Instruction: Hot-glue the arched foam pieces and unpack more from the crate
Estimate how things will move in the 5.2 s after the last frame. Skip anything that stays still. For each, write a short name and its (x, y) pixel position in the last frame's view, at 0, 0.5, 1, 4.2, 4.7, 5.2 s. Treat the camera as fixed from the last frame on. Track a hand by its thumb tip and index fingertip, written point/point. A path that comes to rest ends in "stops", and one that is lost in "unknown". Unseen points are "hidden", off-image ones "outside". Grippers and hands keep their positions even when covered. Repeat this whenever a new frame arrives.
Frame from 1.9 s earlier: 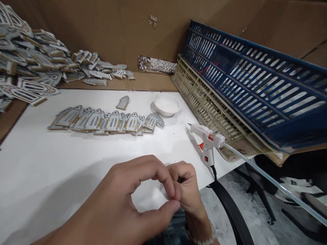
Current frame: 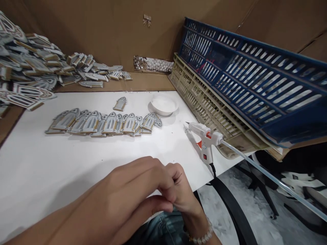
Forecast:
left hand: (163, 193)/(167, 206) (161, 187)/(168, 198) (158, 184)/(164, 203) unknown
right hand: (155, 191)/(163, 203) (152, 194)/(166, 196) (150, 186)/(164, 194) (150, 195)/(172, 194) (159, 193)/(168, 198) (151, 194)/(170, 197)

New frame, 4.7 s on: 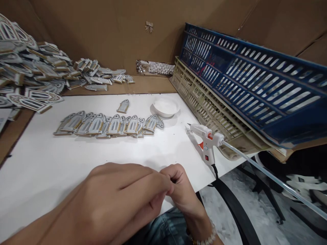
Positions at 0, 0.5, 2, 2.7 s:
right hand: (163, 190)/(171, 197) (155, 191)/(173, 196) (178, 188)/(176, 200) (162, 205)/(160, 207)

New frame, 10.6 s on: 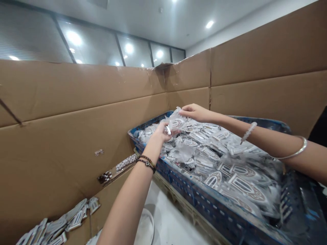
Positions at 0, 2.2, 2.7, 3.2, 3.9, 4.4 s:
clear plastic bag: (176, 120) (191, 114) (191, 148) hidden hidden hidden
bunch of arched foam pieces: (168, 129) hidden (130, 187) (144, 192) (149, 190) (149, 190)
large translucent plastic bag: hidden hidden hidden hidden (242, 105) (268, 120)
right hand: (178, 112)/(185, 118) (196, 102)/(197, 106) (186, 142)/(186, 141) (189, 130)/(186, 129) (207, 116)/(205, 112) (187, 155)/(182, 153)

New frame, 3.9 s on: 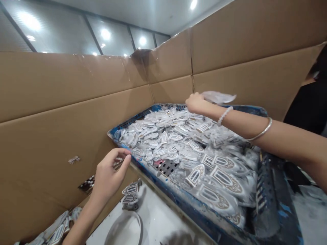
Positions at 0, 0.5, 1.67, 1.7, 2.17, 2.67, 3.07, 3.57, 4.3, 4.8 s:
large translucent plastic bag: (219, 97) (246, 114) stops
clear plastic bag: hidden hidden (158, 123) (158, 124) (164, 107) (198, 115) hidden hidden hidden hidden
bunch of arched foam pieces: hidden hidden (154, 128) (154, 127) (153, 129) (109, 185) (124, 195) (121, 201) hidden hidden
clear plastic bag: hidden hidden hidden hidden hidden hidden hidden hidden (158, 129) (151, 124)
bunch of arched foam pieces: hidden hidden hidden hidden hidden hidden hidden hidden (157, 131) (153, 126)
left hand: (130, 156)/(130, 156) (154, 120)/(155, 123) (153, 121)/(167, 124) (153, 121)/(167, 123) (152, 125)/(155, 123) (114, 183)/(110, 180) (122, 190)/(120, 188) (149, 126)/(150, 128) (150, 124)/(154, 131) (150, 124)/(159, 125)
right hand: (190, 110)/(188, 105) (171, 152)/(167, 150) (150, 108)/(147, 111) (151, 108)/(147, 111) (164, 93)/(162, 95) (171, 130)/(171, 128) (164, 157)/(164, 153) (162, 154)/(164, 149) (163, 134)/(161, 128) (155, 122)/(154, 115)

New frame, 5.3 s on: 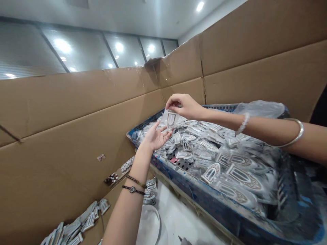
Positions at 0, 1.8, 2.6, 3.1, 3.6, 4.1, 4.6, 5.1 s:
bunch of arched foam pieces: (171, 120) hidden (179, 132) (116, 185) (135, 202) hidden hidden hidden
clear plastic bag: hidden hidden hidden hidden hidden (161, 111) (172, 107) (202, 121)
bunch of arched foam pieces: hidden hidden hidden hidden hidden (165, 112) (161, 130) (125, 175)
right hand: (171, 110)/(166, 113) (190, 117)/(187, 111) (193, 124)/(192, 119) (191, 154)/(183, 148) (184, 146)/(181, 144) (171, 109)/(171, 109) (177, 90)/(176, 94) (177, 152)/(180, 145)

